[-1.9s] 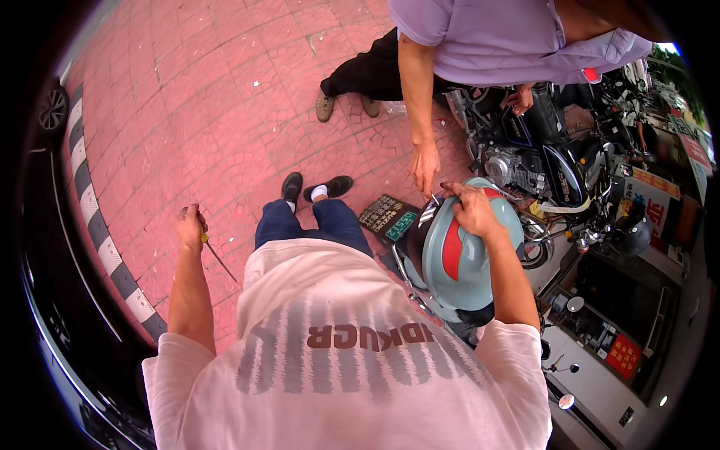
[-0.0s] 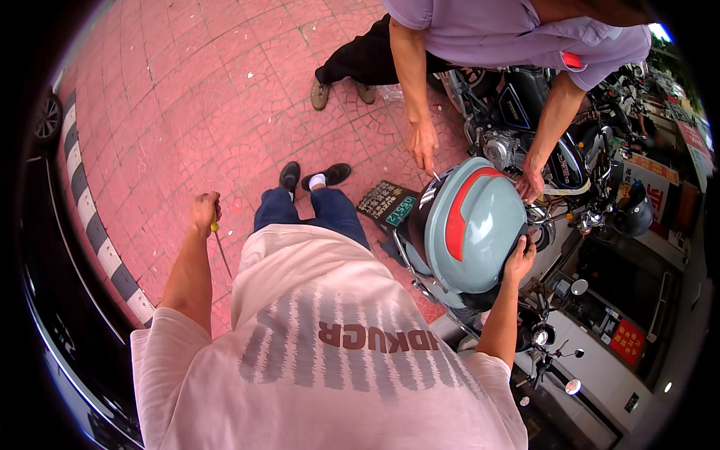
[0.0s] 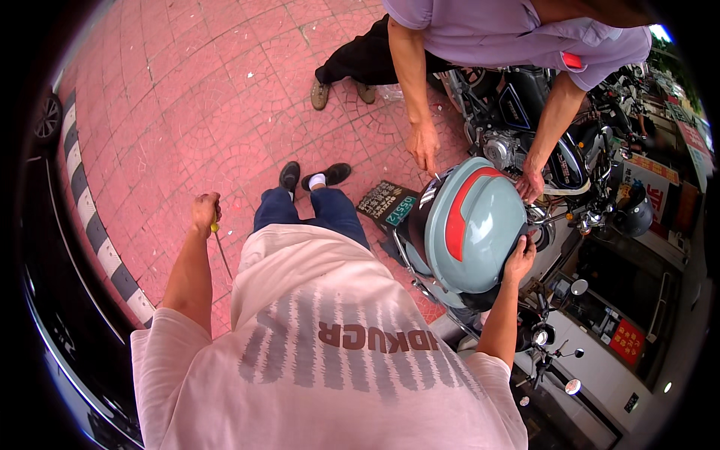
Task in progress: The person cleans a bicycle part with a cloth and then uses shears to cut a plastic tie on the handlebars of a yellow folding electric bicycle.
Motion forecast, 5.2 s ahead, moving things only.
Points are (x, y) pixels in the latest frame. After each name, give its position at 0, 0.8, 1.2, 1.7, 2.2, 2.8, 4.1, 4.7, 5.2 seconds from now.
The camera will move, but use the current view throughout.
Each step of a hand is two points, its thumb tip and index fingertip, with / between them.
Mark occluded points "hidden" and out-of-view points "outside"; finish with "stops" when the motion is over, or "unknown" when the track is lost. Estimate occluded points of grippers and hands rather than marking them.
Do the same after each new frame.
long yellow-handled screwdriver: (219, 244) (219, 232) (220, 236) (220, 232) (222, 232) (221, 231) (220, 237) (224, 242) (215, 227)
gray-blue scooter top case lid with red reflector: (476, 227) (476, 227) (475, 228) (474, 226) (473, 226) (475, 227) (474, 232) (520, 255) (491, 243)
left hand: (216, 194)/(217, 201) (218, 181)/(218, 189) (218, 185)/(219, 193) (220, 181)/(221, 189) (222, 181)/(223, 188) (221, 181)/(222, 188) (214, 188)/(216, 195) (222, 196)/(223, 204) (214, 177)/(214, 185)
right hand: (525, 237)/(528, 237) (525, 237)/(528, 238) (524, 238)/(526, 239) (524, 238)/(525, 238) (524, 239)/(526, 240) (524, 238)/(525, 240) (444, 169)/(457, 162) (567, 236)/(572, 226) (500, 182)/(517, 172)

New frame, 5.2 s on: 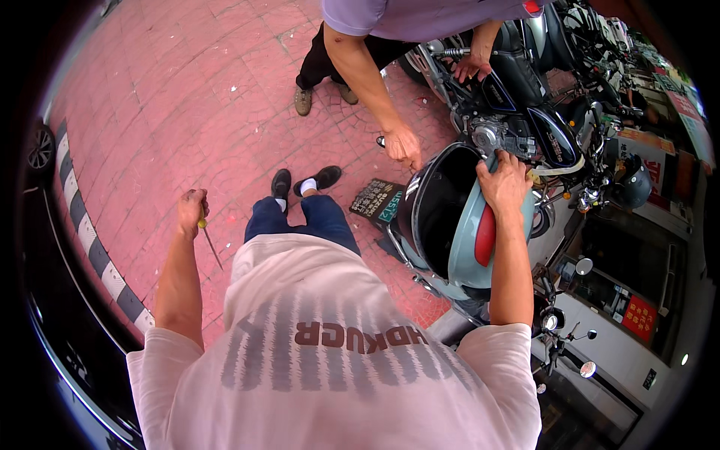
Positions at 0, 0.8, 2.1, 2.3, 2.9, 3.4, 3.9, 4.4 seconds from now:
long yellow-handled screwdriver: (208, 238) (213, 257) (209, 255) (216, 264) (194, 252) (214, 230) (325, 267) (460, 342)
gray-blue scooter top case lid with red reflector: (486, 228) (473, 216) (465, 214) (462, 215) (462, 211) (471, 206) stops
left hand: (203, 190)/(204, 197) (198, 213)/(202, 220) (193, 212)/(197, 217) (202, 220)/(205, 225) (188, 210)/(189, 217) (249, 207)/(250, 204) (342, 266)/(341, 260) (457, 341)/(456, 338)
right hand: (486, 163)/(502, 151) (433, 140)/(446, 138) (470, 167)/(463, 165) (464, 161)/(456, 146) (432, 238)/(445, 216) (317, 360)/(324, 356) (324, 362)/(322, 360) (365, 402)/(361, 400)

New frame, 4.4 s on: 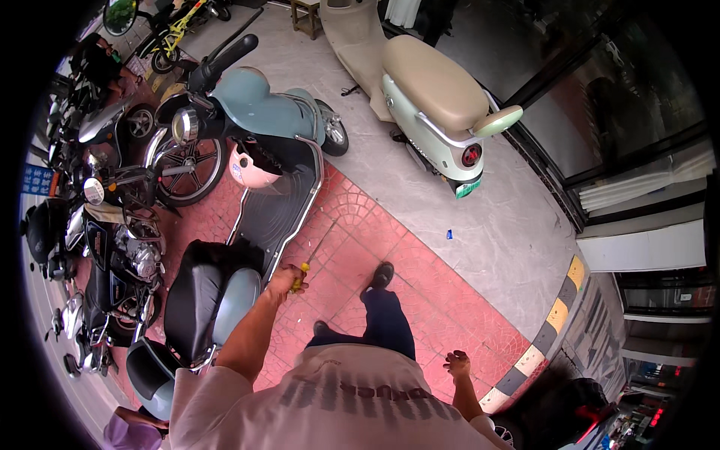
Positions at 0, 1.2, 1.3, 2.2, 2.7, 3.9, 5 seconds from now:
long yellow-handled screwdriver: (314, 252) (272, 9) (253, 11) (226, 16) hidden outside outside
left hand: (301, 275)/(303, 271) (282, 36)/(268, 33) (264, 37)/(252, 34) (227, 18)/(225, 25) (174, 67)/(176, 69) outside outside
right hand: (449, 353)/(452, 350) (428, 36)/(429, 40) (410, 29)/(411, 30) (306, 39)/(304, 41) outside outside outside

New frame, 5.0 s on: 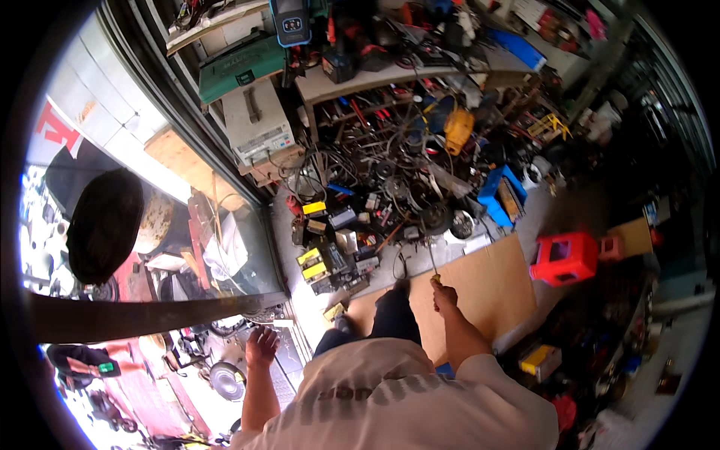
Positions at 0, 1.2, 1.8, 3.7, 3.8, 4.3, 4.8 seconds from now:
dirty brown cloth rag: (205, 379) (205, 379) (205, 379) (207, 380) (197, 389) (153, 431) (144, 427)
left hand: (255, 332)/(262, 329) (445, 402)/(450, 403) (372, 437)/(372, 433) (272, 448)/outside (226, 439)/(230, 441) (166, 422)/(163, 420) (152, 419)/(152, 419)
right hand: (430, 279)/(434, 294) (362, 267)/(366, 264) (280, 325)/(279, 316) (214, 380)/(214, 376) (204, 387)/(204, 385) (155, 430)/(154, 427) (140, 431)/(144, 427)

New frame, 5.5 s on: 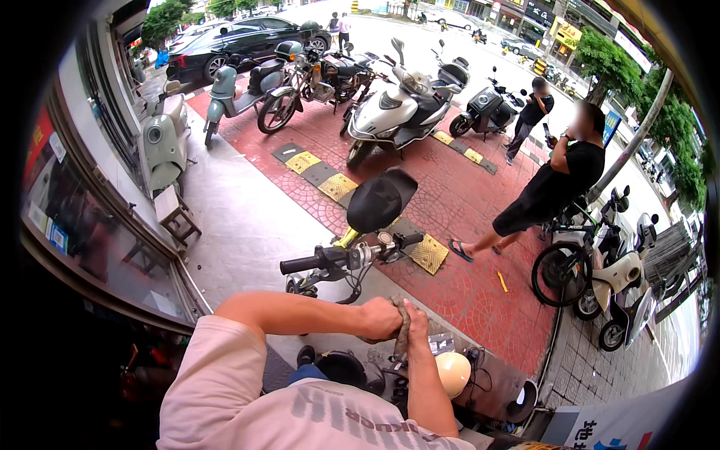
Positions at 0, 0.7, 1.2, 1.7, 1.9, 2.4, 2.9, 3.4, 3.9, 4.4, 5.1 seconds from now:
dirty brown cloth rag: (402, 328) (391, 340) (407, 335) (414, 347) (424, 334) (424, 317) (435, 314) (429, 331) (434, 329) (443, 324) (426, 331)
left hand: (393, 331)/(386, 328) (396, 326)/(392, 323) (407, 332)/(406, 326) (410, 343)/(416, 337) (440, 322)/(449, 324) (427, 307)/(442, 307) (439, 337)/(443, 318) (404, 291)/(431, 291) (417, 298)/(442, 299) (431, 321)/(436, 301) (434, 324)/(437, 296)
right hand: (407, 300)/(396, 304) (410, 299)/(392, 299) (427, 306)/(411, 306) (432, 311)/(419, 312) (457, 318)/(440, 308) (462, 306)/(440, 300) (476, 303)/(454, 291) (459, 318)/(440, 297) (472, 307)/(451, 298) (478, 299)/(455, 293) (456, 304)/(438, 296)

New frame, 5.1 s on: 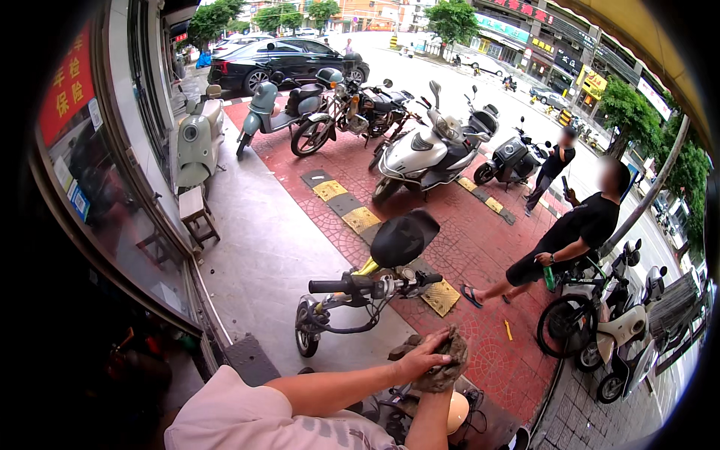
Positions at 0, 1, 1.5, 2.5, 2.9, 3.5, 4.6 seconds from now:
dirty brown cloth rag: (441, 360) (428, 363) (435, 364) (423, 359) (407, 365) outside hidden
yellow folding electric bicycle: (364, 271) (364, 271) (364, 271) hidden hidden (340, 263) (363, 270)
left hand: (447, 357)/(451, 332) (438, 349)/(439, 363) (413, 353)/(412, 352) (420, 341)/(421, 351) (399, 364)/(411, 363) (350, 305)/(358, 294) (302, 222)/(292, 227)
right hand: (467, 342)/(452, 332) (456, 351)/(433, 342) (465, 342)/(433, 334) (413, 357)/(413, 355) (408, 373)/(411, 376) outside (405, 287)/(410, 293)

